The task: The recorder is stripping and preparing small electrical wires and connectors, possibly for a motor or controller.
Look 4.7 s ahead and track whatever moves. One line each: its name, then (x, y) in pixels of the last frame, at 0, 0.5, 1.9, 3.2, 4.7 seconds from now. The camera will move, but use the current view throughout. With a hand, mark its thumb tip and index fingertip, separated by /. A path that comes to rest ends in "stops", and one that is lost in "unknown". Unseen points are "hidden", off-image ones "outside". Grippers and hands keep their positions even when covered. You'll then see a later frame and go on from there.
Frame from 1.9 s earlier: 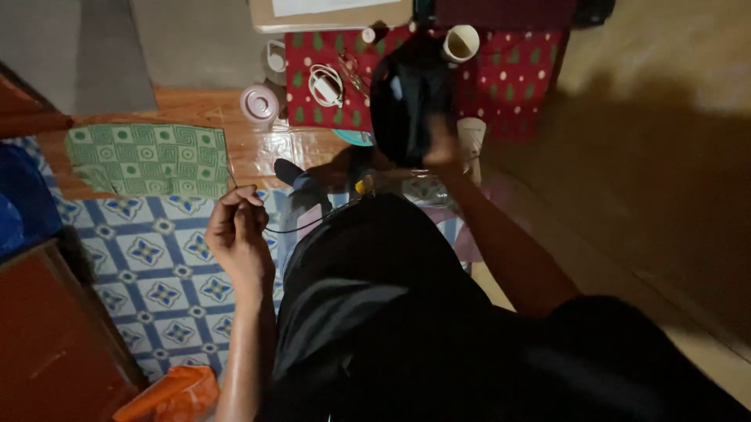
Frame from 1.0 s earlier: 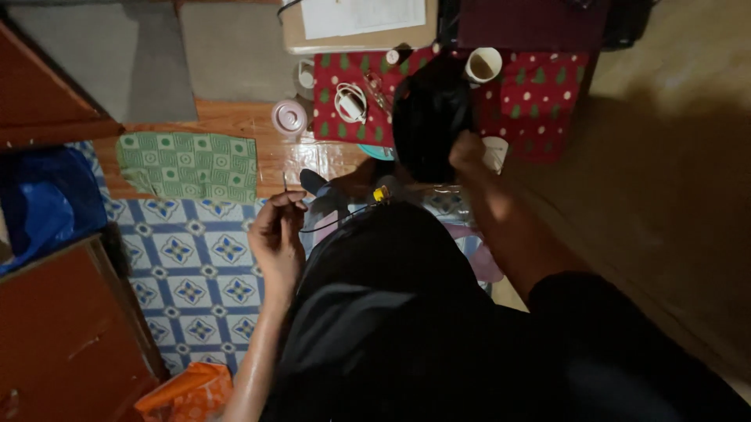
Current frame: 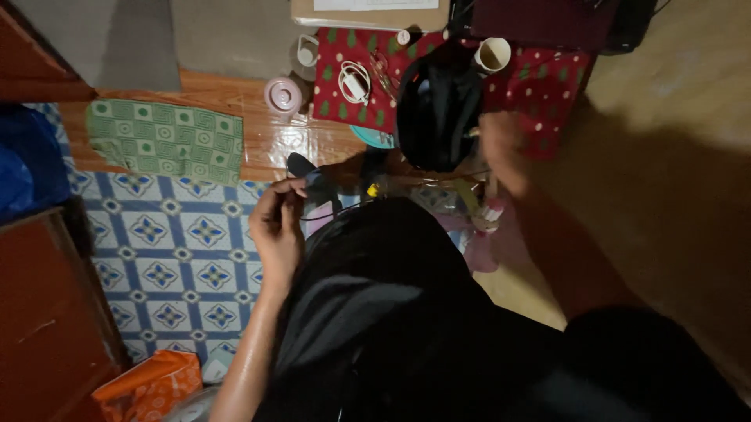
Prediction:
thin black wire with yellow connector: (338, 212) (389, 206) hidden (396, 188) hidden
small green and orange tool: (473, 132) (404, 160) hidden (382, 184) (369, 218)
clear plastic wrapper: hidden (393, 162) (343, 204) (379, 174) (369, 219)
wire with orange connectors: hidden (462, 156) (376, 187) hidden hidden
left hand: (295, 194)/(303, 186) (376, 177)/(364, 154) (338, 194)/(337, 188) (359, 161)/(357, 156) (343, 180)/(345, 182)
right hand: (493, 127)/(491, 132) (428, 163)/(428, 164) (354, 187)/(353, 180) (397, 147)/(394, 142) (403, 233)/(404, 239)

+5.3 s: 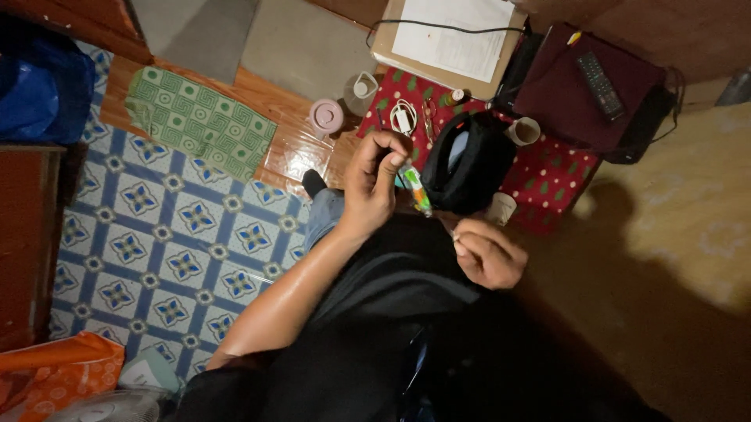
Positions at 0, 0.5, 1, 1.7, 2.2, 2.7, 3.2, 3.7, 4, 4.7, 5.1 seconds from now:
thin black wire with yellow connector: hidden (417, 210) (413, 212) (423, 199) (423, 179) (387, 157) (417, 182) (429, 189) (430, 186) stops
small green and orange tool: (417, 190) (419, 190) (430, 174) (423, 147) (470, 88) (451, 107) (436, 122) stops
clear plastic wrapper: (417, 190) (418, 193) (427, 184) (420, 154) (389, 78) (362, 123) (395, 117) (427, 122) (430, 124) (420, 147) (508, 151)
wire with orange connectors: hidden (510, 200) (474, 177) (468, 169) (510, 88) (500, 100) (489, 116) (468, 136) (464, 141) (447, 154) hidden
left hand: (402, 155)/(403, 155) (409, 162)/(410, 162) (417, 168)/(420, 152) (414, 164)/(416, 153) (383, 104)/(388, 98) (355, 134)/(359, 132) (381, 131)/(388, 134) (404, 142)/(412, 130) (410, 140)/(412, 129) (415, 156)/(413, 133) (414, 149)/(417, 134)
right hand: (464, 243)/(464, 236) (461, 185)/(468, 177) (430, 179)/(439, 154) (428, 160)/(432, 127) (474, 89)/(478, 80) (417, 109)/(418, 109) (445, 100)/(442, 89) (428, 128)/(427, 117) (427, 140)/(425, 129) (421, 158)/(422, 152) (487, 166)/(491, 161)

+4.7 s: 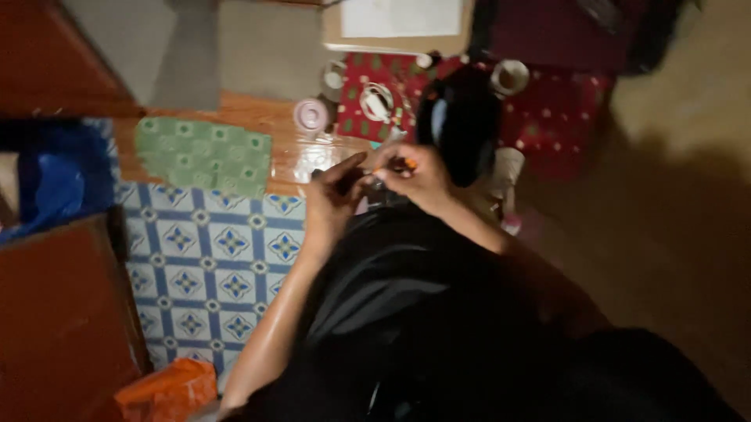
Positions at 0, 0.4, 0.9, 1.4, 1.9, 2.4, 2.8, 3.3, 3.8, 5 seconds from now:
thin black wire with yellow connector: (399, 204) (402, 201) (393, 200) (412, 195) (413, 195) (413, 196) (411, 196) (404, 192) (390, 212) (356, 243)
clear plastic wrapper: (378, 166) (485, 128) (468, 112) hidden hidden hidden hidden hidden hidden hidden
wire with orange connectors: (408, 164) hidden hidden hidden hidden hidden hidden (447, 143) (408, 154) (384, 165)
left hand: (373, 179)/(366, 155) (370, 172)/(370, 154) (349, 177)/(366, 162) (361, 178)/(379, 163) (368, 178)/(383, 164) (368, 177)/(383, 159) (367, 169)/(368, 141) (356, 148)/(369, 148) (354, 154)/(355, 142) (309, 172)/(312, 169)
right hand: (383, 175)/(381, 169) (466, 150)/(470, 143) (457, 130)/(459, 125) (456, 129)/(452, 127) (455, 135)/(451, 124) (453, 135)/(457, 127) (452, 133)/(449, 126) (428, 128)/(426, 128) (389, 132)/(381, 126) (365, 168)/(365, 157)

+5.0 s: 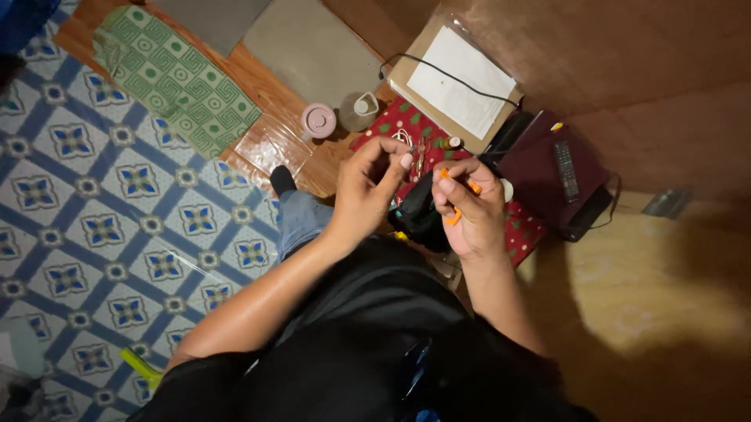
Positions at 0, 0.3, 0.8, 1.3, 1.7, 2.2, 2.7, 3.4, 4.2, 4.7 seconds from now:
wire with orange connectors: (462, 191) (453, 196) (453, 191) (457, 188) (460, 186) (456, 183) (458, 180) (474, 180) stops
left hand: (407, 157)/(407, 156) (411, 163)/(412, 164) (426, 183)/(424, 172) (429, 186)/(431, 172) (425, 184)/(426, 170) (420, 170)/(419, 165) (417, 168)/(424, 163) (431, 171)/(433, 166) stops
right hand: (445, 184)/(452, 176) (457, 181)/(450, 174) (453, 178)/(452, 162) (453, 175)/(451, 159) (446, 179)/(451, 169) (435, 174)/(444, 166) (442, 168)/(448, 157) (452, 177)/(455, 161) (445, 180)/(447, 162) (443, 178)/(446, 161)

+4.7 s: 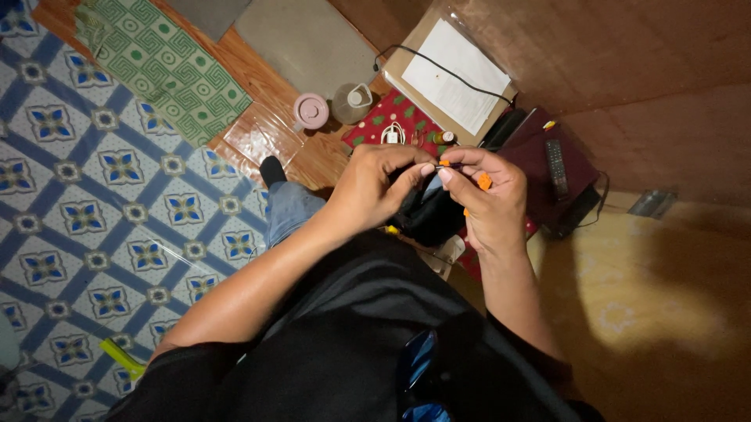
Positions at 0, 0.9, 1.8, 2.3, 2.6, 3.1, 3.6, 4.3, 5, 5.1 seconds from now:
wire with orange connectors: (469, 177) (469, 175) (464, 161) (467, 163) (467, 163) (469, 163) (469, 164) (481, 172) (485, 177) (485, 177)
left hand: (428, 167)/(431, 163) (427, 164)/(429, 161) (422, 159)/(425, 154) (424, 161)/(428, 156) (424, 160)/(428, 159) (425, 160)/(431, 156) (425, 161)/(430, 155) (431, 171)/(434, 157) (433, 182)/(439, 162) (435, 183)/(437, 165)
right hand: (442, 175)/(445, 158) (440, 171)/(443, 155) (436, 164)/(435, 151) (440, 166)/(437, 152) (439, 166)/(437, 150) (439, 166)/(438, 151) (439, 165)/(438, 151) (452, 169)/(453, 156) stops

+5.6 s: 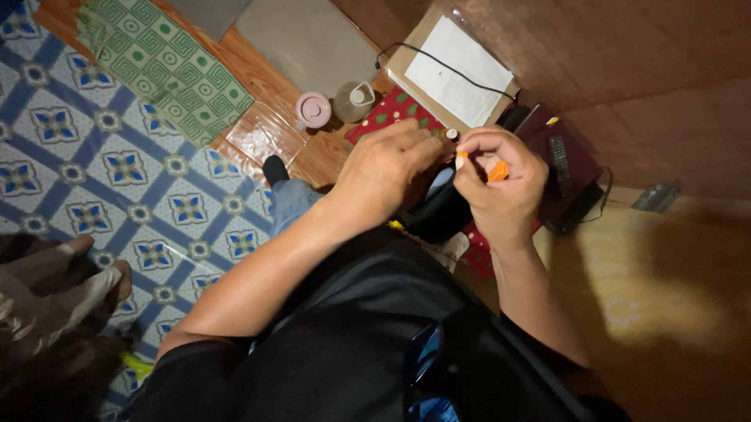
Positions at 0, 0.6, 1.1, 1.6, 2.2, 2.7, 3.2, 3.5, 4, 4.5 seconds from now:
wire with orange connectors: (486, 166) (490, 165) (473, 166) (481, 163) (485, 167) (468, 160) (470, 163) (468, 162) stops
left hand: (432, 171)/(438, 155) (434, 171)/(439, 156) (442, 145)/(443, 152) (445, 154)/(442, 153) (448, 159)/(435, 159) (432, 152)/(421, 152) (437, 154)/(428, 152) (434, 154)/(425, 154) (436, 155)/(428, 155) (431, 152)/(425, 154)
right hand: (462, 163)/(463, 148) (463, 159)/(467, 148) (482, 149)/(475, 131) (456, 153)/(456, 145) (459, 154)/(462, 146) (444, 148)/(445, 141) (446, 151)/(447, 145) (447, 149)/(445, 143) (446, 151)/(447, 143) (442, 151)/(440, 144)

